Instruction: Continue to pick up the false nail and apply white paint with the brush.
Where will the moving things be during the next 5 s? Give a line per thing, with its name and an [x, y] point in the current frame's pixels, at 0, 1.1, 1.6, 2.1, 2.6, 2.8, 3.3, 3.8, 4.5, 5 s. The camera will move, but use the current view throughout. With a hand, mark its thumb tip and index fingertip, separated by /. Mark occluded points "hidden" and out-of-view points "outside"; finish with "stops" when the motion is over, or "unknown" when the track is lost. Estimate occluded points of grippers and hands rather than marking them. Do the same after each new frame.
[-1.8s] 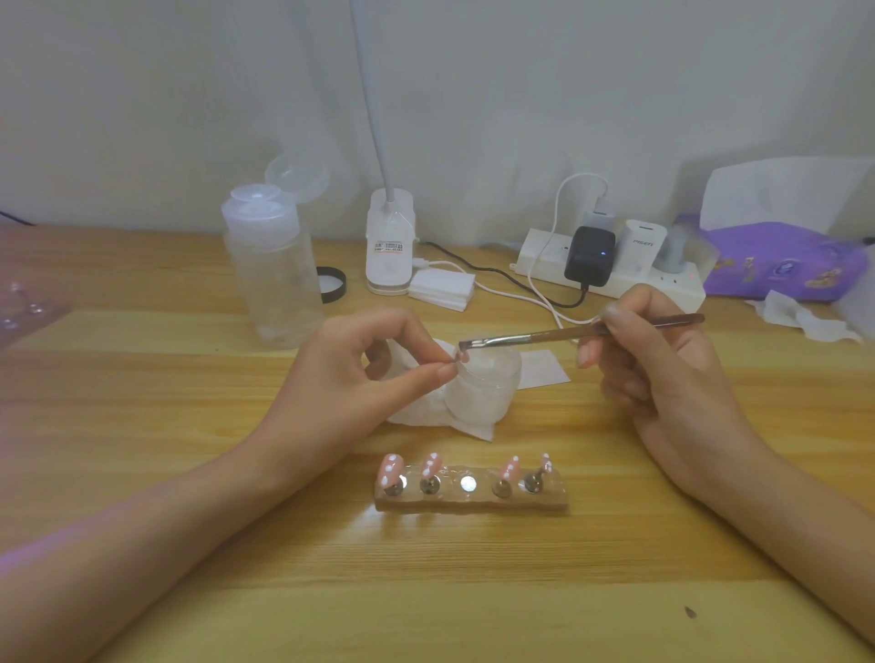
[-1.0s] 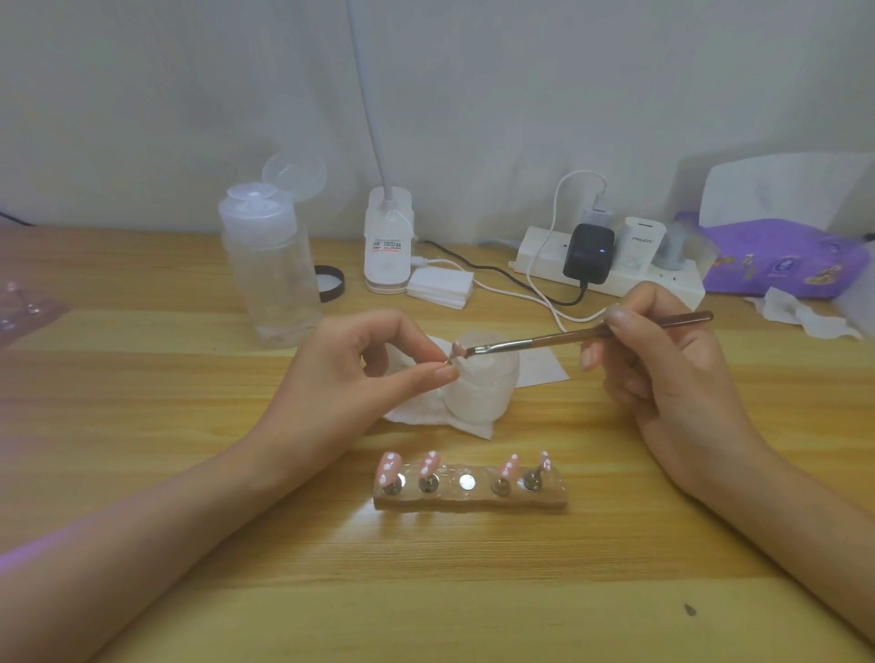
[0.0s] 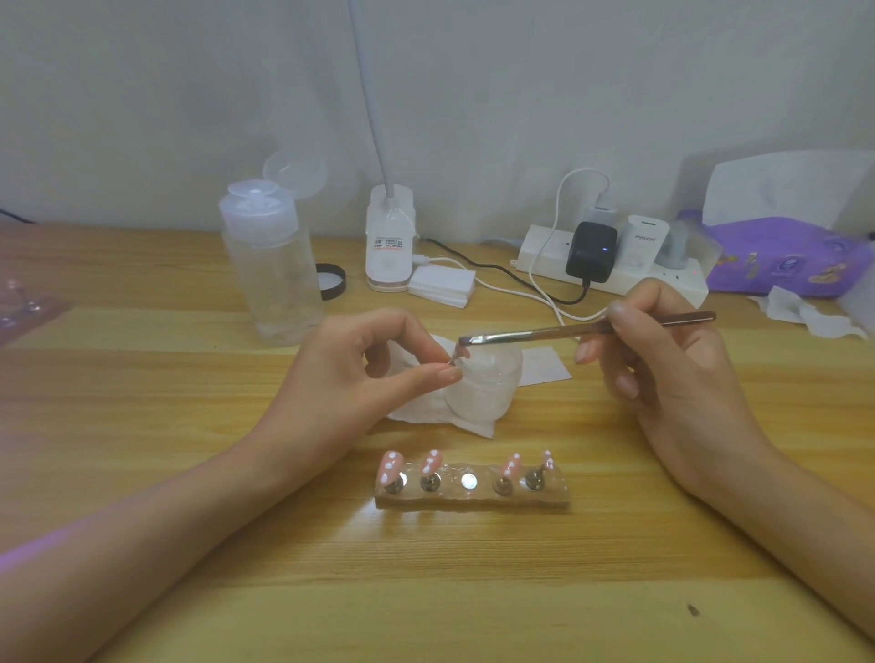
brown-handled nail brush: [587, 328] [592, 327] [587, 337] [603, 324] [601, 327] [602, 325] [602, 326] [601, 327] [608, 323] [613, 320]
pink dotted false nail on metal peg: [459, 354] [460, 353] [459, 353] [420, 305] [490, 476] [485, 455] [485, 485] [472, 467] [471, 471] [471, 475]
pink dotted false nail on metal peg: [509, 473] [509, 473] [509, 473] [509, 473] [509, 473] [509, 473] [509, 473] [509, 473] [514, 483] [455, 286]
left hand: [459, 372]/[441, 376] [453, 368]/[436, 371] [455, 367]/[437, 372] [440, 327]/[423, 317] [493, 489]/[489, 478] [490, 466]/[486, 451] [504, 502]/[491, 486] [496, 484]/[483, 454] [519, 484]/[511, 489] [472, 312]/[460, 306]
right hand: [612, 300]/[633, 329] [609, 299]/[635, 328] [598, 305]/[622, 335] [620, 300]/[641, 327] [619, 300]/[641, 329] [620, 298]/[639, 327] [620, 300]/[637, 327] [622, 299]/[637, 331] [630, 298]/[650, 325] [638, 296]/[652, 320]

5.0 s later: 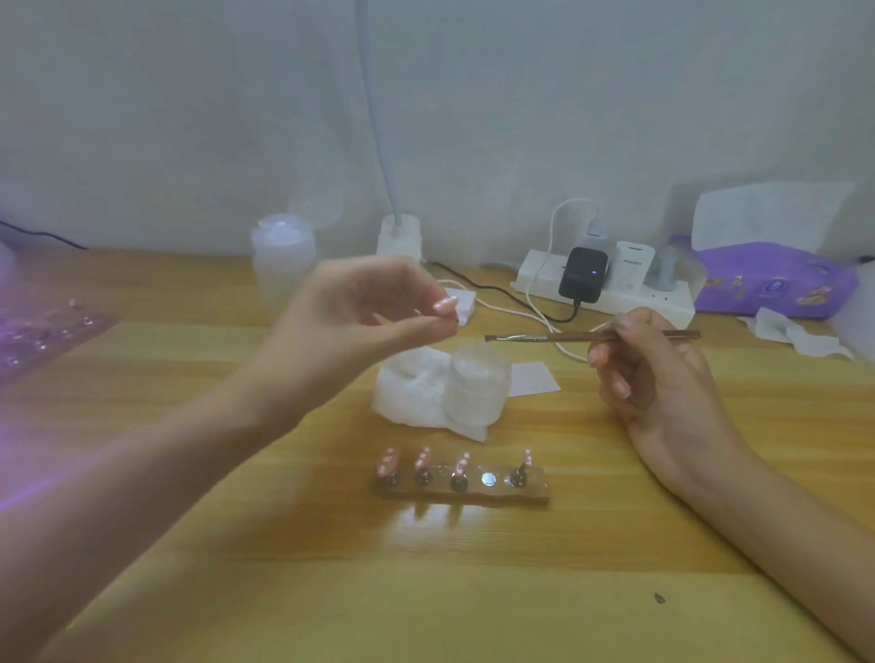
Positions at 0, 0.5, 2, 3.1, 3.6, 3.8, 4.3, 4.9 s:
brown-handled nail brush: [592, 336] [577, 332] [569, 348] [573, 344] [567, 346] [575, 339] [579, 344] [617, 334]
pink dotted false nail on metal peg: [446, 305] [448, 354] [451, 355] [455, 365] [453, 359] [453, 355] [452, 351] [445, 348]
left hand: [459, 327]/[451, 322] [439, 360]/[440, 362] [442, 369]/[441, 372] [444, 367]/[444, 371] [449, 361]/[443, 368] [449, 361]/[442, 366] [446, 359]/[442, 367] [439, 355]/[433, 365]
right hand: [614, 315]/[626, 336] [600, 311]/[610, 335] [580, 319]/[604, 344] [596, 317]/[610, 345] [588, 319]/[602, 345] [599, 316]/[609, 342] [600, 320]/[614, 346] [640, 303]/[650, 329]

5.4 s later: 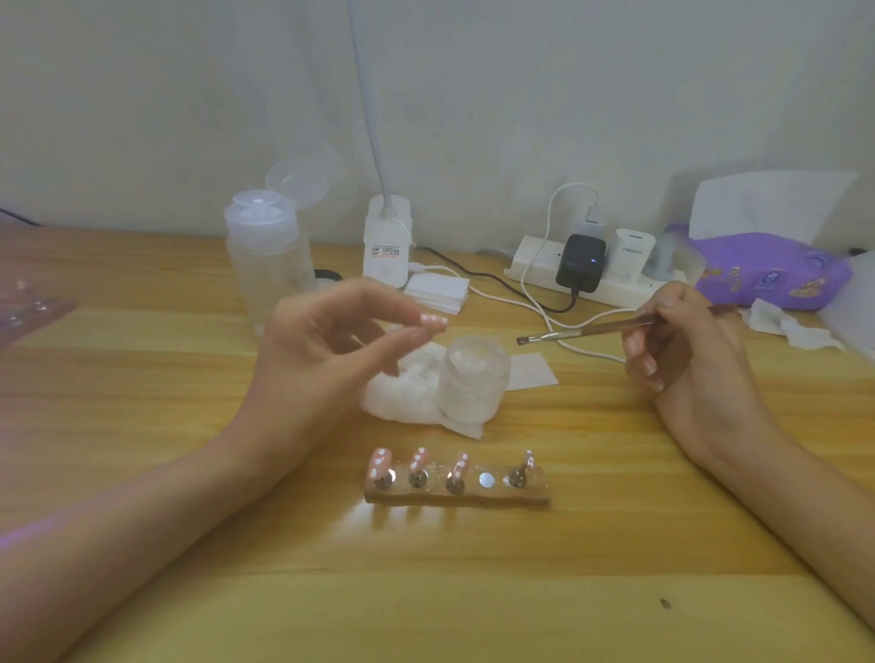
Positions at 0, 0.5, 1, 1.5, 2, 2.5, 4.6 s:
brown-handled nail brush: [626, 324] [636, 318] [628, 322] [628, 321] [628, 323] [626, 347] [521, 450]
pink dotted false nail on metal peg: [458, 473] [458, 473] [458, 473] [459, 467] [458, 456] [453, 460] [874, 387]
pink dotted false nail on metal peg: [432, 323] [543, 413] [504, 471] [491, 473] [491, 473] [482, 466] outside
nail holder strip with pink dotted nails: [457, 485] [457, 485] [457, 485] [457, 485] [457, 485] [451, 479] [865, 395]
left hand: [439, 327]/[430, 327] [554, 426]/[544, 412] [496, 476]/[504, 475] [477, 491]/[470, 457] [483, 488]/[469, 456] [409, 501]/[410, 473] [870, 549]/[761, 496]
right hand: [653, 296]/[657, 318] [654, 299]/[663, 319] [652, 300]/[659, 321] [652, 298]/[662, 320] [653, 300]/[660, 323] [639, 370]/[630, 367] outside

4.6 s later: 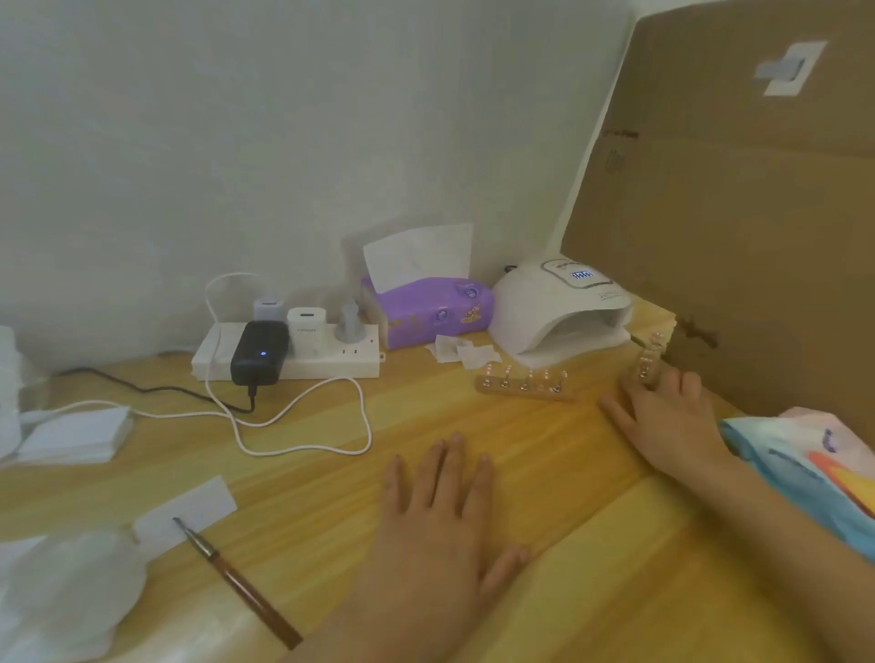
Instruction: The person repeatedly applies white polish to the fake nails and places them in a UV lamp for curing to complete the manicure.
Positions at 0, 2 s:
second nail holder strip with nails: [647, 365] [664, 323]
right hand: [606, 396]/[630, 389] [585, 294]/[574, 269]

